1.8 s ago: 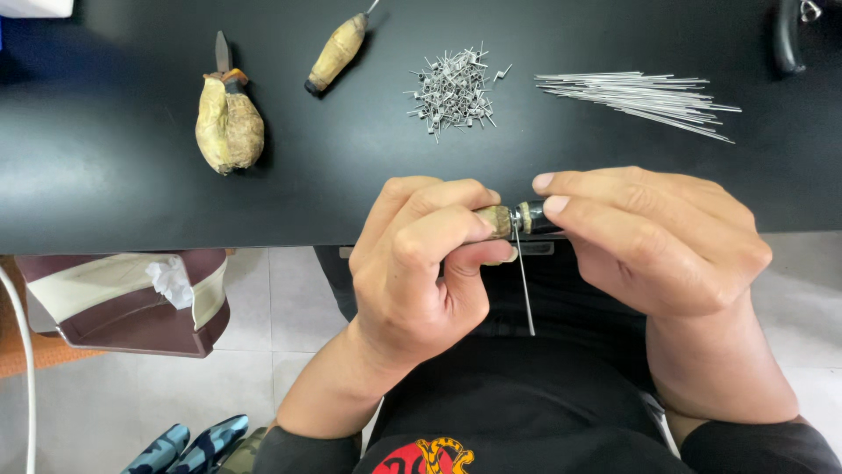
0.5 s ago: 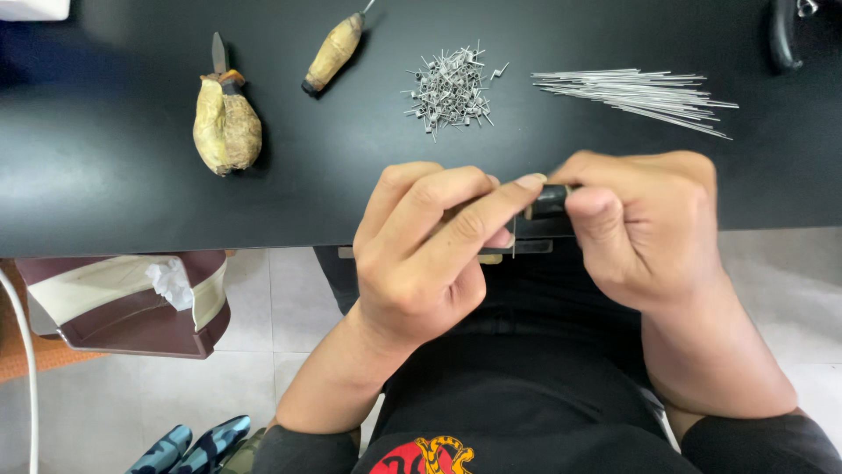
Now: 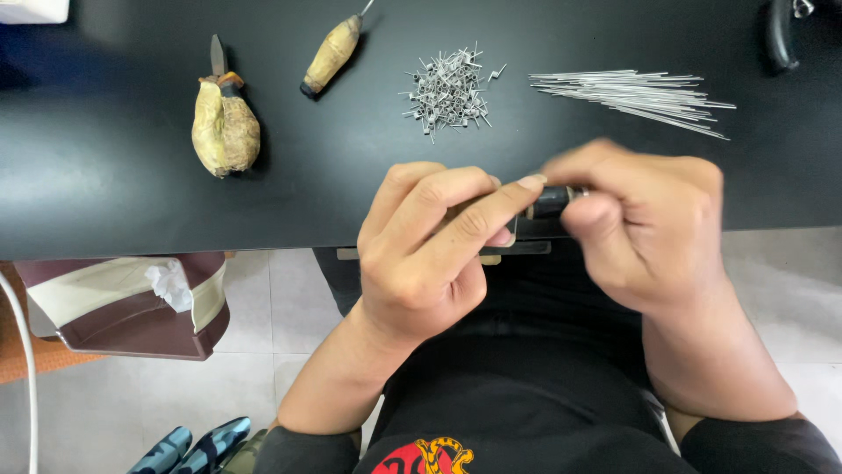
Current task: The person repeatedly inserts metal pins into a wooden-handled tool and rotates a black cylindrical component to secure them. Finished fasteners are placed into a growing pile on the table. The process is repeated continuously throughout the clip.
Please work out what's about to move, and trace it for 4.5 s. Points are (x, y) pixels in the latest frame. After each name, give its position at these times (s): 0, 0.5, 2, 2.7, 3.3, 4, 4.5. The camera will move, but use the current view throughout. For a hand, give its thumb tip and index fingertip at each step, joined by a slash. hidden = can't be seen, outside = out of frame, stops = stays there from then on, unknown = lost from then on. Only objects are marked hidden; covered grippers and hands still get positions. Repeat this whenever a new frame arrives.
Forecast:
wooden-handled winding tool with metal rod: (484, 221) (486, 218) (417, 135) (408, 158) (474, 258) (474, 254) (470, 229)
black cylindrical winding sleeve: (553, 201) (554, 199) hidden (694, 106) (675, 144) (646, 201) (553, 219)
thin metal pin: hidden hidden hidden (623, 80) (525, 277) (539, 202) (492, 181)
left hand: (477, 186)/(529, 180) (461, 182)/(535, 176) (438, 123)/(426, 110) (421, 151)/(423, 106) (481, 264)/(525, 195) (478, 244)/(520, 231) (469, 223)/(495, 195)
right hand: (578, 209)/(540, 189) (589, 178)/(557, 221) (624, 87)/(637, 102) (630, 79)/(631, 82) (532, 236)/(534, 268) (562, 204)/(602, 172) (549, 200)/(550, 194)

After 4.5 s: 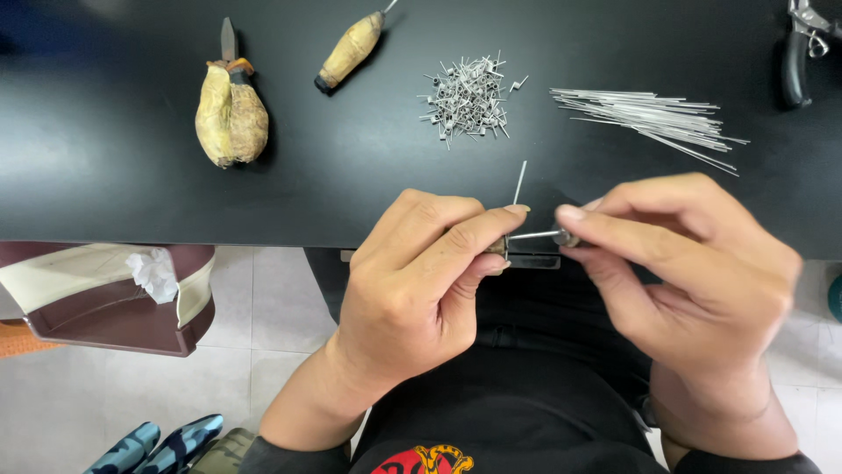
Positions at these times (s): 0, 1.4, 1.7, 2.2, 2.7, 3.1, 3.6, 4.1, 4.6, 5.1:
wooden-handled winding tool with metal rod: (491, 245) (502, 240) (501, 231) (500, 227) (501, 221) (473, 200) (429, 142) (418, 144) (440, 182) (439, 227)
black cylindrical winding sleeve: (570, 238) (562, 234) (553, 225) (551, 218) (559, 215) (573, 183) hidden hidden hidden (641, 199)
thin metal pin: (517, 198) (524, 252) (530, 227) (526, 231) (529, 219) (507, 195) hidden hidden hidden hidden
left hand: (492, 239)/(518, 212) (498, 222)/(547, 209) (499, 230)/(504, 219) (495, 215)/(506, 214) (506, 220)/(503, 216) (489, 205)/(468, 174) (448, 127)/(434, 115) (426, 138)/(429, 99) (444, 185)/(471, 151) (528, 217)/(514, 157)
right hand: (566, 219)/(569, 214) (606, 231)/(577, 279) (564, 237)/(569, 205) (558, 226)/(558, 197) (557, 221)/(545, 208) (565, 182)/(535, 153) (629, 114)/(644, 122) (621, 106)/(645, 120) (629, 104)/(652, 118) (573, 181)/(578, 196)

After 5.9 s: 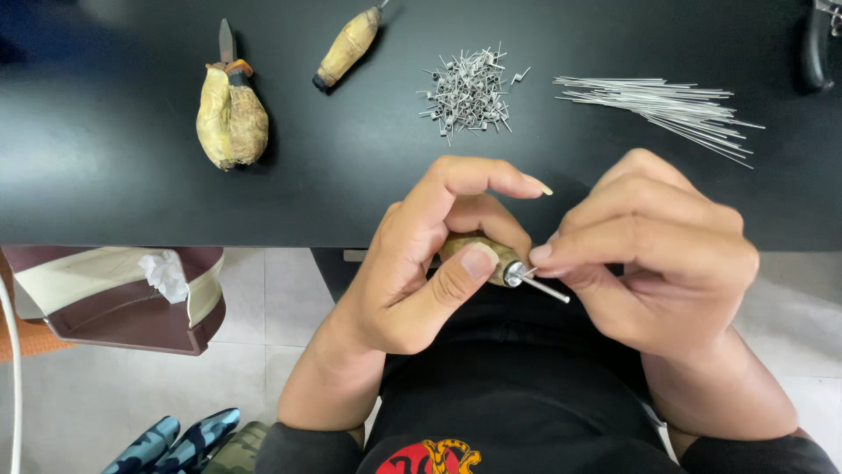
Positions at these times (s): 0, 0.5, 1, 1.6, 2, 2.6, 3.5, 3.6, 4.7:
wooden-handled winding tool with metal rod: (487, 258) (488, 260) (483, 210) (487, 215) (505, 240) (512, 239) (513, 224) stops
black cylindrical winding sleeve: hidden hidden (600, 197) (567, 204) (542, 236) (576, 238) (570, 221) (569, 220) (568, 211)
thin metal pin: (531, 271) (524, 271) (509, 148) (510, 161) (530, 195) (532, 274) (536, 198) (537, 198) (542, 210)
left hand: (490, 255)/(528, 192) (502, 256)/(526, 197) (479, 201)/(516, 171) (485, 201)/(520, 180) (514, 239)/(537, 214) (510, 217)/(566, 205) (511, 218)/(510, 226) (501, 207)/(537, 205) (501, 214)/(496, 249)
right hand: (538, 235)/(541, 260) (558, 224)/(532, 261) (576, 217)/(583, 178) (583, 177)/(567, 190) (554, 225)/(547, 239) (615, 225)/(587, 267) (586, 235)/(571, 203) (606, 216)/(596, 238) (592, 191)/(580, 255)

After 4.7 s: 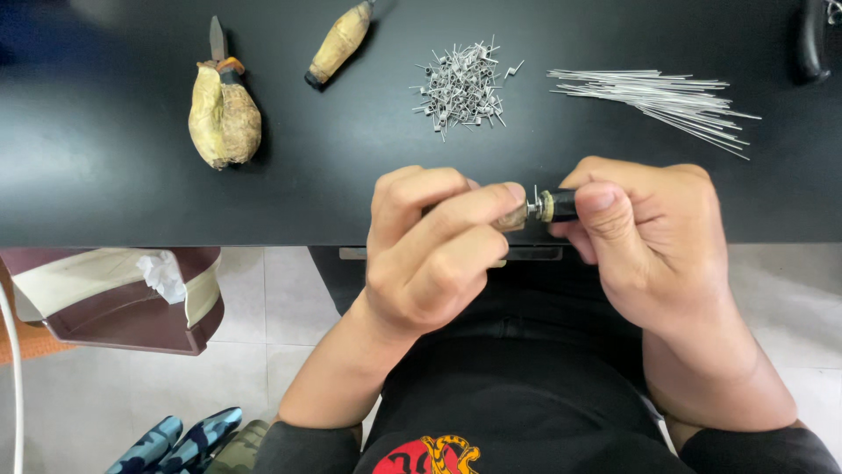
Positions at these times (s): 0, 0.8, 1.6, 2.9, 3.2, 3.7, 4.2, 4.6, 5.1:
wooden-handled winding tool with metal rod: (505, 217) (413, 125) (495, 217) (570, 206) (569, 208) (563, 209) (547, 197) stops
black cylindrical winding sleeve: (562, 205) hidden (824, 191) (793, 165) (799, 156) (799, 149) (803, 154) (806, 159) (810, 165)
bunch of straight metal pins: (653, 96) (641, 93) (655, 107) (653, 109) (650, 108) (646, 107) (645, 109) (631, 111) (653, 111)
left hand: (494, 210)/(490, 245) (439, 107)/(417, 91) (514, 168)/(533, 152) (543, 206)/(583, 77) (564, 199)/(582, 79) (550, 208)/(575, 80) (562, 190)/(586, 79) (547, 207)/(562, 75) (539, 215)/(564, 79)
right hand: (586, 185)/(576, 250) (618, 100)/(634, 77) (755, 148)/(784, 116) (694, 129)/(763, 95) (678, 123)/(774, 90) (671, 126)/(765, 80) (612, 141)/(668, 70) (626, 104)/(635, 109) (750, 135)/(780, 90)

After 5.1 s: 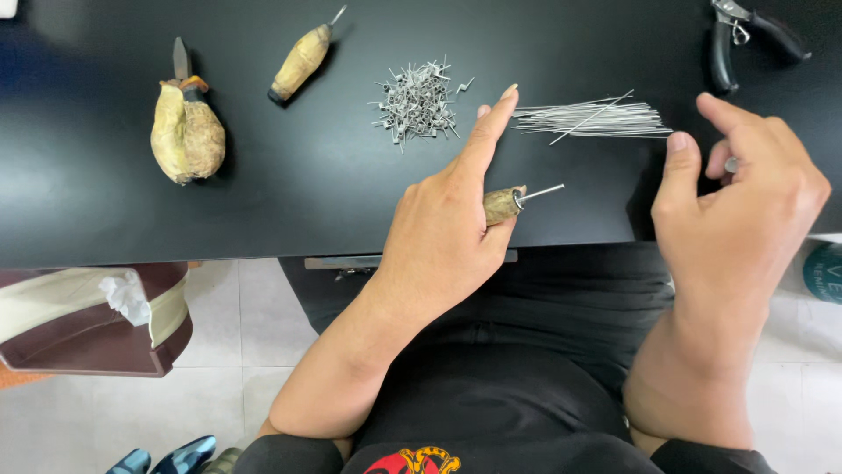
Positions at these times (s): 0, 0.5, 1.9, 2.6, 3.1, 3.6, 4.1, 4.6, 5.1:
wooden-handled winding tool with metal rod: (501, 205) (506, 197) (518, 191) (525, 199) (476, 225) (433, 228) (447, 245) (432, 271) (432, 275)
black cylindrical winding sleeve: (732, 166) hidden hidden hidden hidden hidden (629, 173) (611, 207) (591, 245)
bunch of straight metal pins: (591, 120) (591, 119) (588, 120) (585, 117) (575, 115) (581, 117) (565, 113) stops
thin metal pin: hidden hidden hidden hidden hidden hidden hidden (479, 278) (490, 237)
left hand: (497, 219)/(509, 92) (504, 212)/(519, 88) (519, 203)/(532, 79) (531, 210)/(525, 75) (501, 218)/(496, 96) (493, 269)/(485, 181) (447, 243)/(471, 211) (437, 270)/(466, 230) (424, 283)/(481, 250)
right hand: (680, 140)/(701, 100) (582, 148)/(608, 78) (627, 150)/(652, 112) (645, 130)/(624, 92) (569, 125)/(567, 111) (582, 106)/(588, 109) (551, 155)/(554, 171) (473, 267)/(483, 275) (501, 253)/(551, 227)

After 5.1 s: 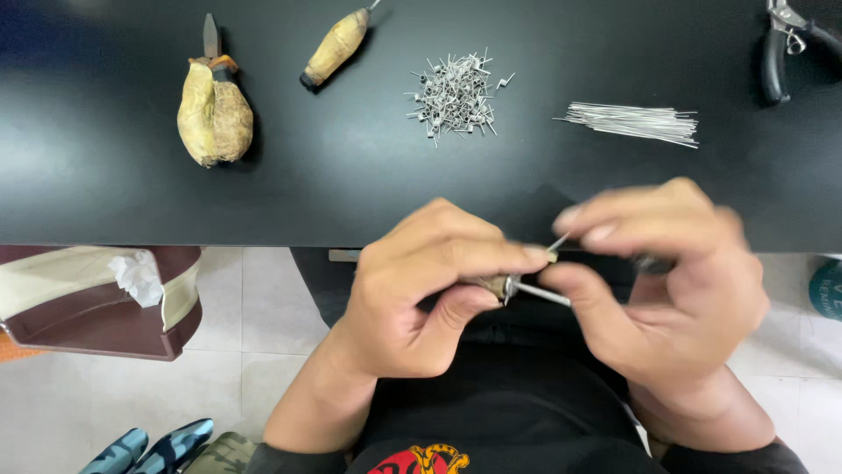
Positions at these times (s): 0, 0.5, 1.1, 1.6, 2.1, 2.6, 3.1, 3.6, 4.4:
wooden-handled winding tool with metal rod: (487, 284) (482, 247) (497, 247) (494, 238) (493, 234) (493, 237) (487, 228) (499, 225) (410, 133)
black cylindrical winding sleeve: (650, 262) (562, 234) (543, 240) (552, 233) (551, 226) (556, 229) (553, 221) (550, 217) hidden
thin metal pin: (551, 249) (505, 185) (520, 292) (512, 272) (512, 260) (515, 252) (521, 232) (527, 212) hidden
left hand: (484, 294)/(535, 260) (478, 249)/(505, 209) (502, 257)/(520, 204) (495, 222)/(536, 204) (497, 218)/(536, 201) (496, 217)/(539, 204) (474, 204)/(540, 189) (488, 210)/(492, 250) (423, 126)/(413, 103)
right hand: (550, 263)/(606, 240) (554, 224)/(548, 200) (565, 243)/(566, 233) (584, 235)/(541, 224) (588, 226)/(554, 236) (600, 212)/(571, 272) (581, 190)/(581, 266) (574, 196)/(562, 254) (623, 117)/(635, 121)

